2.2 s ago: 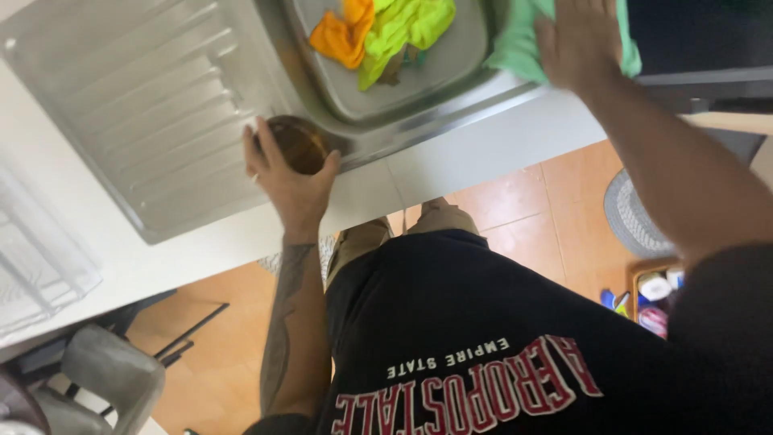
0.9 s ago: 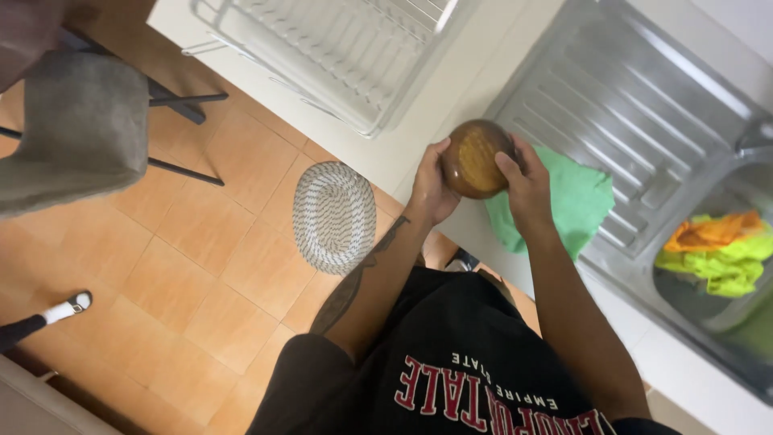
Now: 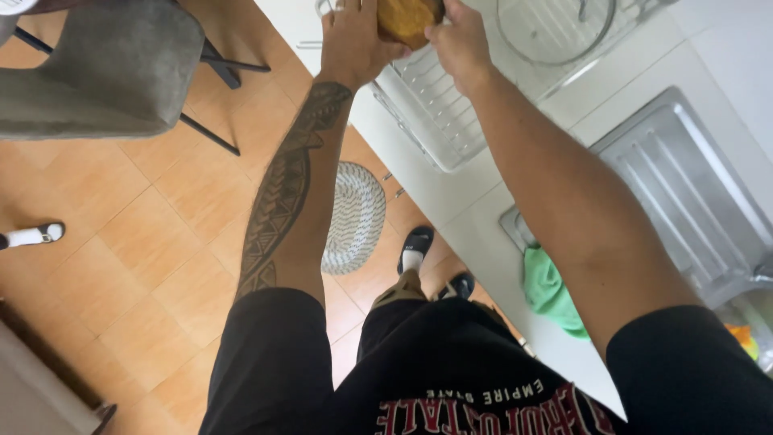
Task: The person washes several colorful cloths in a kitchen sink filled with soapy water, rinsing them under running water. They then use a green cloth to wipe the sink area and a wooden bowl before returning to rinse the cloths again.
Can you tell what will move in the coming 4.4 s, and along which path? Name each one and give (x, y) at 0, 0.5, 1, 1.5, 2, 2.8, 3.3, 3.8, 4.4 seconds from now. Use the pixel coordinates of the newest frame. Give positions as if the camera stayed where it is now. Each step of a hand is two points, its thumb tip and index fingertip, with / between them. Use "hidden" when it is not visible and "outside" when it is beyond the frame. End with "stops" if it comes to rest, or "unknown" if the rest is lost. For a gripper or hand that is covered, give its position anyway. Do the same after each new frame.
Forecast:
round wooden bowl: (409, 17) outside stops
mint green cloth: (556, 290) (556, 290) (567, 184) (589, 56) outside outside (705, 262) (757, 228) (681, 350)
left hand: (409, 61)/outside (486, 142)/(489, 102) (518, 237)/(524, 211) (528, 103)/(523, 56) outside outside (633, 274)/(655, 245) (724, 187)/(731, 159) (601, 360)/(614, 323)
right hand: (429, 30)/outside (548, 114)/(552, 95) (513, 219)/(541, 185) (538, 77)/(572, 32) outside outside (631, 274)/(671, 250) (719, 187)/(703, 187) (619, 362)/(666, 349)

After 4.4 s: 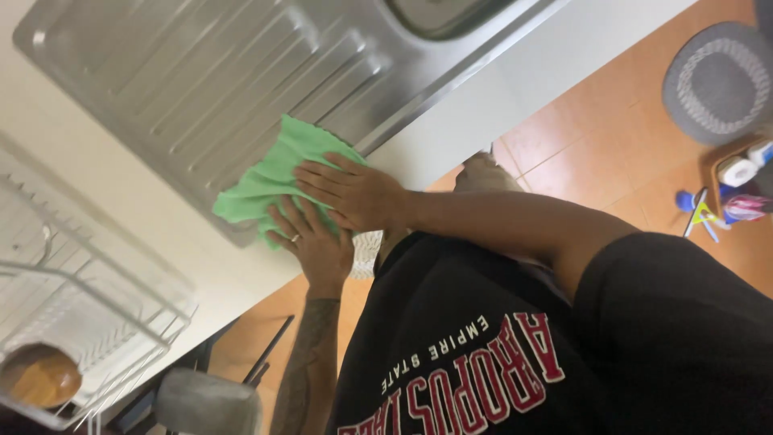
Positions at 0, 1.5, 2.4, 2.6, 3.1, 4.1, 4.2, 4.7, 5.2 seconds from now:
mint green cloth: (290, 175) outside (347, 180) (319, 227) (264, 147) (171, 32) (157, 20) (209, 33) (197, 20)
left hand: (341, 215)/(301, 195) outside (384, 215)/(351, 199) (333, 244)/(319, 233) (291, 193)/(258, 182) (155, 48)/(187, 27) (152, 31)/(184, 4) outside (186, 28)/(199, 29)
right hand: (329, 212)/(297, 182) outside (376, 199)/(348, 174) (338, 224)/(319, 216) (332, 139)/(305, 111) (144, 39)/(169, 20) (139, 43)/(173, 27) (167, 33)/(189, 31) (228, 44)/outside

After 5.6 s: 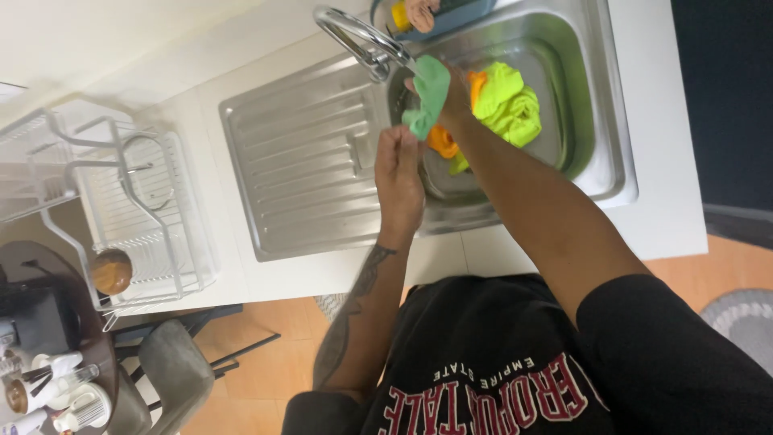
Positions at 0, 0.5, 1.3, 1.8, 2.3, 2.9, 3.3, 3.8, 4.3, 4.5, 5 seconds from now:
mint green cloth: (428, 94) (433, 108) (434, 96) (456, 114) (489, 136) (478, 150) (484, 164) (452, 154) (471, 131) (467, 119) (462, 150)
neon yellow cloth: (512, 120) (512, 120) (512, 120) (512, 120) (512, 120) (512, 120) (512, 120) (512, 120) (512, 120) (512, 120) (496, 166)
left hand: (411, 137)/(419, 138) (410, 113)/(441, 105) (425, 110)/(435, 115) (433, 106)/(448, 110) (468, 120)/(480, 130) (461, 132)/(481, 124) (473, 143)/(476, 150) (437, 141)/(431, 130) (476, 140)/(476, 130) (469, 136)/(469, 112) (471, 184)/(454, 153)
right hand: (411, 92)/(422, 67) (434, 129)/(430, 113) (439, 109)/(447, 85) (458, 114)/(461, 100) (511, 135)/(513, 117) (465, 154)/(479, 154) (479, 175)/(481, 174) (442, 131)/(444, 131) (471, 141)/(474, 110) (487, 129)/(480, 107) (502, 172)/(516, 158)

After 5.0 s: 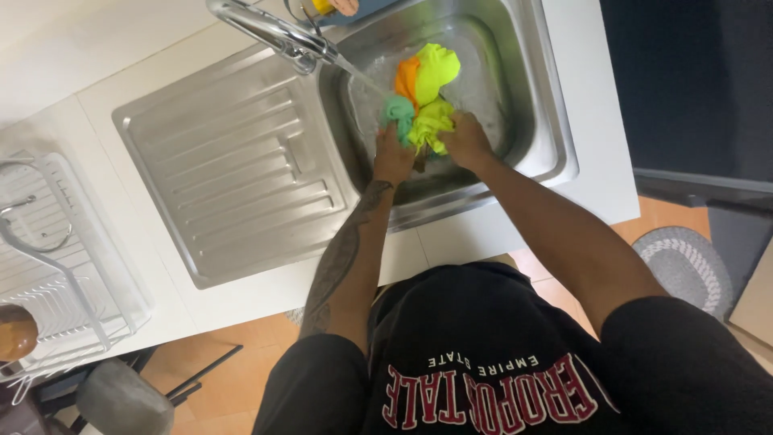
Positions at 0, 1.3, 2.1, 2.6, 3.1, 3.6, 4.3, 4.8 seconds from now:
neon yellow cloth: (431, 124) (447, 98) (424, 148) (438, 97) (457, 108) (489, 124) (445, 144) (428, 107)
left hand: (411, 150)/(391, 119) (391, 94)/(380, 93) (394, 111)/(418, 104) (385, 90)/(391, 89) (410, 98)/(414, 97) (425, 128)/(436, 135) (419, 131)/(427, 134) (383, 100)/(397, 105)
right hand: (441, 134)/(452, 119) (395, 102)/(394, 75) (417, 175)/(408, 153) (472, 68)/(466, 71) (490, 83)/(472, 83) (459, 109)/(464, 111) (445, 132)/(439, 135) (434, 87)/(423, 100)

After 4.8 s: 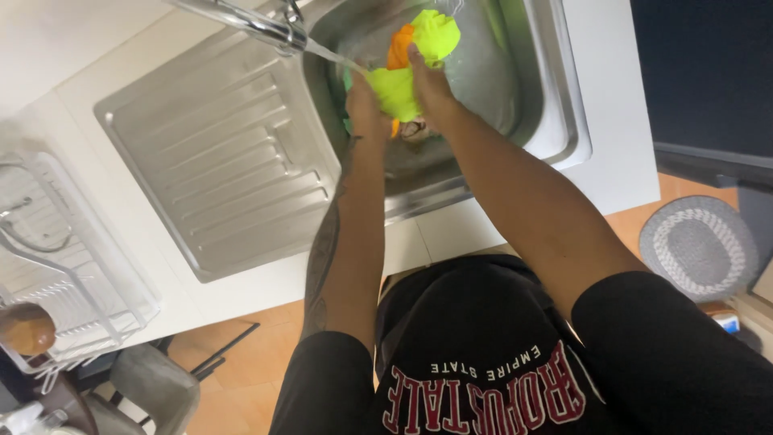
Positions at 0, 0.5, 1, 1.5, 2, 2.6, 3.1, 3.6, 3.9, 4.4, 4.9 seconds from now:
neon yellow cloth: (394, 93) (367, 73) (404, 88) (448, 107) (439, 119) (430, 110) (429, 127) (425, 130) (432, 125) (422, 125) (429, 130)
left hand: (357, 67)/(375, 71) (338, 69)/(350, 69) (376, 65)/(387, 57) (424, 80)/(403, 57) (450, 123)/(455, 117) (438, 137)/(429, 138) (439, 148)/(433, 151) (424, 141)/(415, 135) (438, 143)/(432, 124) (434, 120)/(450, 114) (444, 145)/(431, 138)
right hand: (413, 47)/(404, 62) (352, 61)/(390, 52) (407, 84)/(421, 60) (452, 83)/(441, 78) (408, 93)/(416, 75) (410, 102)/(420, 58) (435, 128)/(420, 109) (440, 144)/(429, 121) (440, 140)/(428, 114) (431, 101)/(418, 85) (437, 156)/(435, 127)

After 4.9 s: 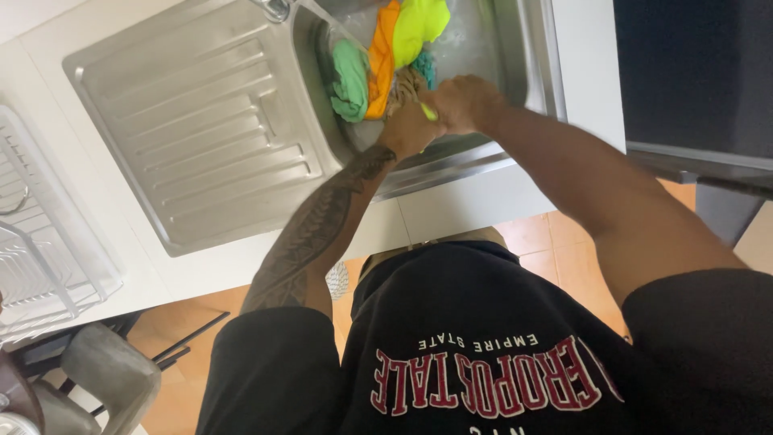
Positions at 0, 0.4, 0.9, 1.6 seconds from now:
neon yellow cloth: (429, 111) (405, 83) (410, 98) (445, 71)
left hand: (441, 128)/(429, 123) (407, 114)/(391, 74) (412, 118)/(408, 94) (395, 87)/(400, 60)
right hand: (435, 135)/(434, 108) (441, 85)/(421, 27) (428, 87)/(422, 86) (473, 33)/(467, 34)

